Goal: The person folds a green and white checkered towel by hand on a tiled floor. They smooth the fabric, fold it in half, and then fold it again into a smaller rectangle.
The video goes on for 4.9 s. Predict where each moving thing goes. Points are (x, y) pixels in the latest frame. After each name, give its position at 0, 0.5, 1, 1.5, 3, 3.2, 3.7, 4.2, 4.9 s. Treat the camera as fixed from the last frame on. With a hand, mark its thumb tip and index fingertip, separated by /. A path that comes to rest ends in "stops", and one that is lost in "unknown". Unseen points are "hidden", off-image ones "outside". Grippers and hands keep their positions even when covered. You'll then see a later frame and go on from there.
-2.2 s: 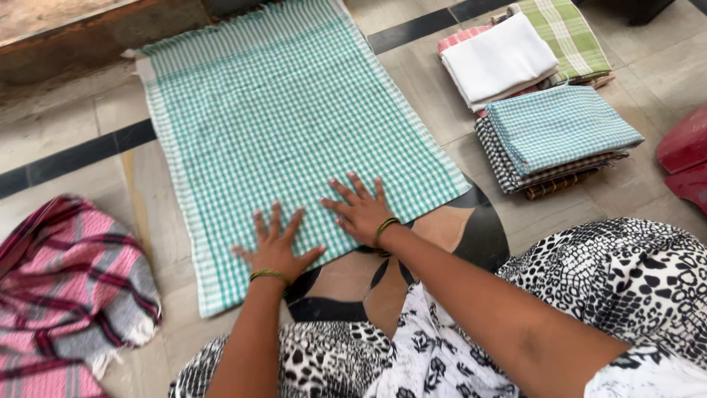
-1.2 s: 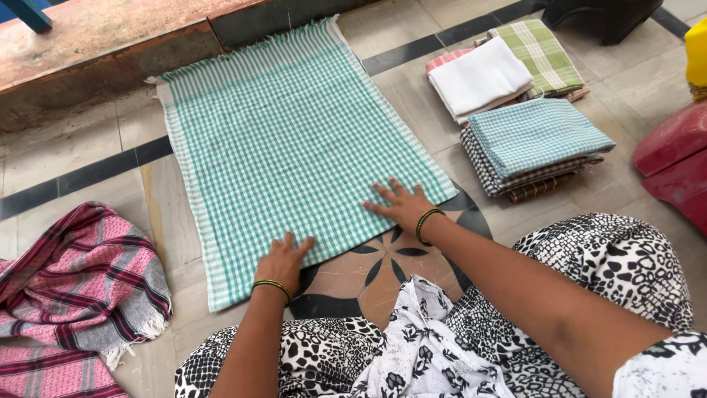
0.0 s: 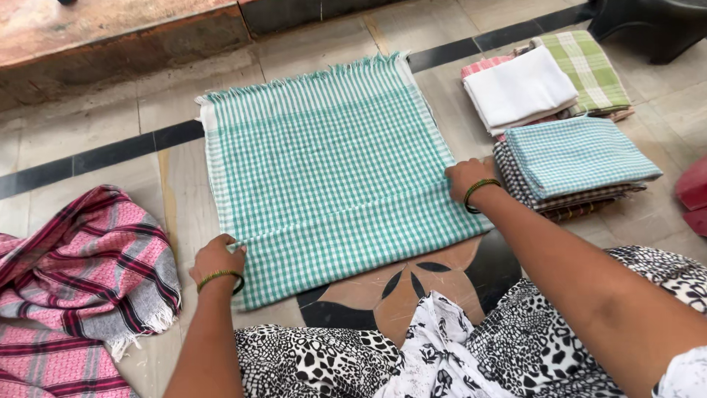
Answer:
left hand: (243, 250)/(232, 244) (214, 247)/(202, 246) (343, 236)/(331, 216) (345, 271)/(306, 222) (276, 253)/(267, 254) (287, 264)/(283, 276) (278, 253)/(262, 221) (299, 303)/(280, 229) (323, 242)/(293, 210)
right hand: (459, 185)/(449, 177) (460, 172)/(457, 169) (350, 227)/(340, 216) (417, 214)/(427, 184) (308, 266)/(296, 241) (296, 266)/(284, 239) (295, 268)/(284, 240) (305, 273)/(297, 240) (374, 227)/(369, 170)

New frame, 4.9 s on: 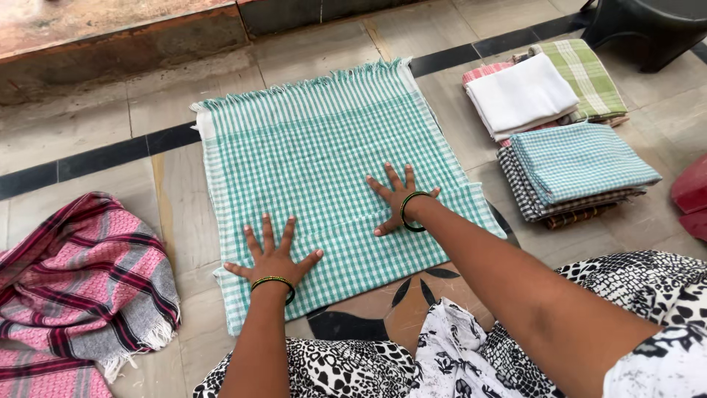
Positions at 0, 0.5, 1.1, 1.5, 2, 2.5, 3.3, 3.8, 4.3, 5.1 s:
green and white checkered towel: (335, 193) (342, 216) (349, 223) (339, 204) (343, 196) (365, 218) (357, 249) (361, 247) (359, 243) (361, 238)
left hand: (322, 254)/(290, 221) (321, 295)/(292, 246) (337, 223)/(332, 200) (292, 171)/(266, 157) (248, 159)/(257, 117) (246, 172)/(252, 164) (285, 225)/(287, 208) (319, 211)/(286, 196) (311, 208)/(291, 194) (343, 193)/(313, 173)
right hand: (375, 239)/(368, 180) (383, 267)/(376, 203) (341, 231)/(334, 204) (354, 158)/(355, 132) (387, 134)/(380, 93) (422, 137)/(416, 131) (407, 189)/(391, 179) (374, 203)/(375, 178) (387, 176)/(393, 161) (395, 167)/(408, 140)

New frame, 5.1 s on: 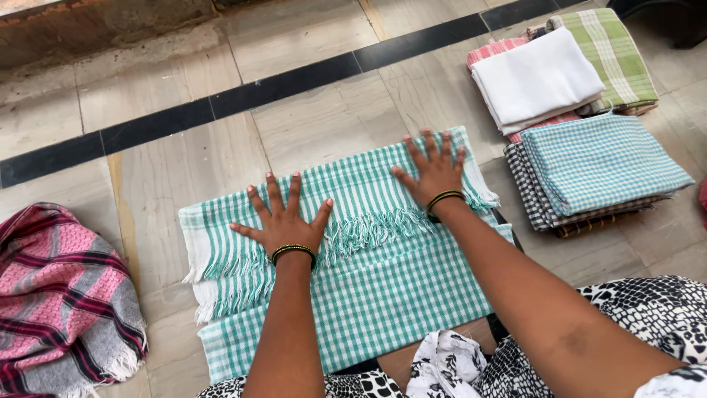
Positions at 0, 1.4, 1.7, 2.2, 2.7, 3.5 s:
left hand: (330, 203)/(294, 176) (297, 212)/(288, 185) (260, 211)/(232, 191) (247, 210)/(206, 194) (322, 208)/(300, 179) (333, 221)/(305, 185)
right hand: (392, 170)/(409, 136) (294, 218)/(290, 186) (291, 222)/(288, 189) (291, 223)/(286, 191) (291, 231)/(290, 188) (334, 213)/(339, 191)

